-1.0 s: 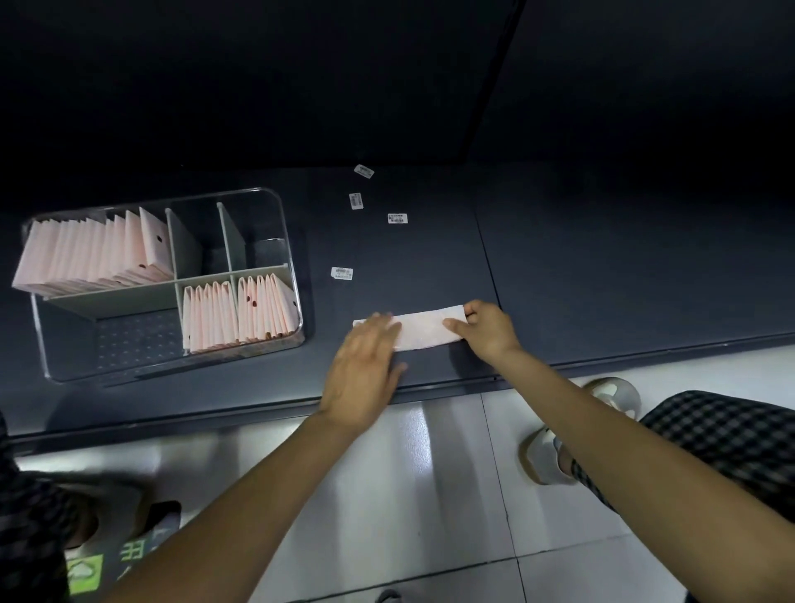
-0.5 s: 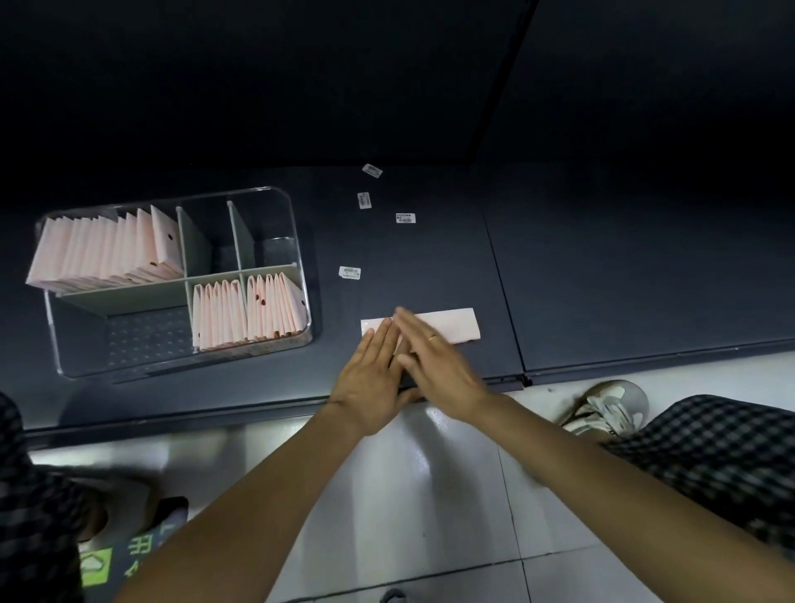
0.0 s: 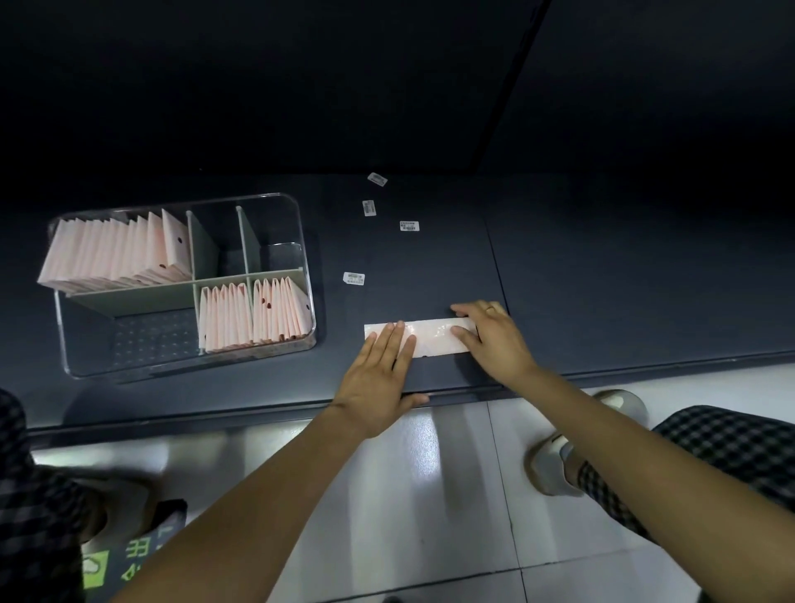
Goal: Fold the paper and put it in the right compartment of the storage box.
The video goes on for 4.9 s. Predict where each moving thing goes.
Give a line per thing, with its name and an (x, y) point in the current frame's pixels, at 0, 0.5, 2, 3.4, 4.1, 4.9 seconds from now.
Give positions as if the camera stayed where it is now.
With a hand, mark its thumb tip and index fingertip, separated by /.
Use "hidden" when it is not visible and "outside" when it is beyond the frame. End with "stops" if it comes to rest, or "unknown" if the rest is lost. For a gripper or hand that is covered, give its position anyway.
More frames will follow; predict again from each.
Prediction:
pale pink paper: (421, 338) (414, 374) (407, 346) (352, 301) (327, 283) (297, 300)
left hand: (428, 391)/(409, 328) (408, 438)/(409, 379) (394, 347)/(380, 365) (351, 324)/(336, 331) (308, 350)/(296, 308) (289, 344)/(285, 313)
right hand: (456, 326)/(455, 303) (425, 391)/(446, 404) (418, 351)/(424, 356) (337, 310)/(350, 323) (342, 285)/(342, 298) (312, 295)/(315, 282)

